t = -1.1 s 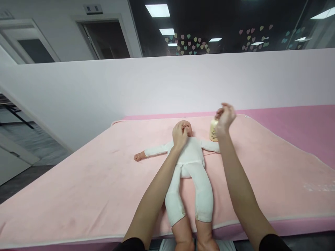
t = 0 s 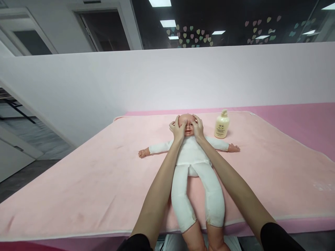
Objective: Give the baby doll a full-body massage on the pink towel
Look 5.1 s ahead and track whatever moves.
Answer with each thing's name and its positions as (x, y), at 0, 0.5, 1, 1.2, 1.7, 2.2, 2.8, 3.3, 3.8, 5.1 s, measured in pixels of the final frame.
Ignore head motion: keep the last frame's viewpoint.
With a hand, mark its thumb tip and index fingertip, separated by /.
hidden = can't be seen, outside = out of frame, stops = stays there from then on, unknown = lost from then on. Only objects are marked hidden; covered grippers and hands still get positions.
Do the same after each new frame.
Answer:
left hand: (185, 121)/(178, 116) (187, 123)/(181, 119) (184, 123)/(181, 119) (182, 124)/(181, 119) (188, 124)/(181, 120) (182, 125)/(181, 120) (186, 123)/(183, 119) (184, 124)/(182, 120) (180, 126)/(181, 120) (181, 126)/(181, 120)

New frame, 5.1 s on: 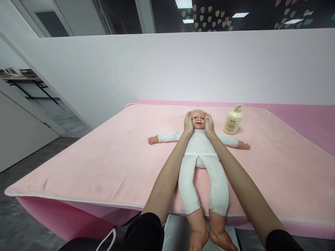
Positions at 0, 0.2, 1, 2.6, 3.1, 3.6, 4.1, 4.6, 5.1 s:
left hand: (191, 118)/(191, 111) (190, 118)/(191, 111) (191, 115)/(192, 111) (201, 125)/(192, 112) (199, 124)/(191, 113) (197, 123)/(190, 114) (194, 120)/(187, 112) (199, 125)/(191, 113) (197, 123)/(192, 113)
right hand: (206, 118)/(204, 113) (206, 120)/(204, 113) (208, 118)/(206, 114) (197, 122)/(205, 112) (196, 125)/(203, 113) (199, 123)/(203, 113) (201, 119)/(203, 113) (200, 120)/(205, 115) (198, 123)/(205, 115)

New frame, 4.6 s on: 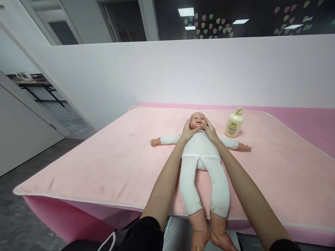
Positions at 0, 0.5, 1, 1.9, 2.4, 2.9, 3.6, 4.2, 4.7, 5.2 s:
left hand: (201, 127)/(192, 116) (198, 125)/(193, 116) (191, 119)/(193, 117) (196, 123)/(193, 116) (195, 121)/(193, 116) (199, 124)/(194, 116) (191, 119)/(194, 117) (194, 120)/(194, 116) (199, 125)/(194, 116) (192, 122)/(192, 118)
right hand: (201, 123)/(206, 118) (199, 125)/(206, 117) (207, 120)/(205, 118) (202, 124)/(205, 117) (203, 123)/(204, 117) (200, 125)/(205, 117) (207, 121)/(204, 118) (206, 121)/(205, 117) (201, 125)/(204, 117) (208, 121)/(205, 118)

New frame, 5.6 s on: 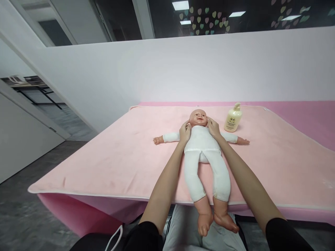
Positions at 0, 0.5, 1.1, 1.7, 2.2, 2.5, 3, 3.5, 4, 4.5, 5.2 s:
left hand: (189, 125)/(190, 120) (221, 104)/(222, 102) (220, 100)/(229, 102) (228, 112)/(230, 111) (208, 144)/(204, 133) (194, 137)/(191, 131) (188, 137)/(191, 132) (199, 147)/(206, 147) (196, 138)/(200, 132) (184, 140)/(191, 134) (200, 141)/(203, 134)
right hand: (208, 118)/(204, 117) (240, 99)/(236, 95) (234, 112)/(234, 99) (243, 105)/(246, 90) (250, 94)/(249, 86) (201, 135)/(195, 135) (192, 148)/(187, 142) (207, 137)/(203, 131) (197, 149)/(189, 145) (194, 150)/(189, 145) (210, 136)/(207, 132)

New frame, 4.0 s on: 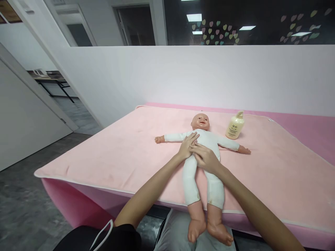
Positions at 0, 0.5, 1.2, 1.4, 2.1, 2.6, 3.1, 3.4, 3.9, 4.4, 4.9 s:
left hand: (197, 141)/(201, 135) (185, 142)/(192, 136) (201, 145)/(204, 138) (194, 139)/(197, 132) (190, 143)/(198, 139) (204, 147)/(208, 139) (189, 137)/(191, 133) (188, 137)/(191, 133) (187, 137)/(189, 136) (195, 141)/(195, 134) (181, 137)/(179, 132)
right hand: (197, 152)/(189, 147) (194, 153)/(189, 147) (211, 141)/(208, 136) (199, 152)/(192, 152) (205, 143)/(203, 136) (211, 140)/(207, 135) (195, 151)/(188, 148) (203, 143)/(202, 136) (217, 139)/(216, 138) (209, 142)/(206, 136) (215, 141)/(219, 138)

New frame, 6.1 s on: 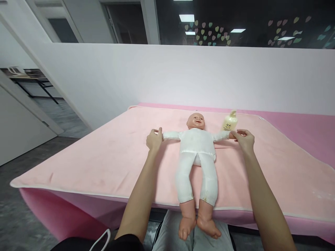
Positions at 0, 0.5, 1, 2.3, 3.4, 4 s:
left hand: (160, 129)/(159, 133) (157, 129)/(158, 130) (182, 135)/(180, 123) (176, 132)/(159, 126) unknown
right hand: (232, 132)/(237, 131) (217, 135)/(222, 132) (215, 138)/(215, 127) (220, 137)/(231, 127) (220, 137)/(229, 128) unknown

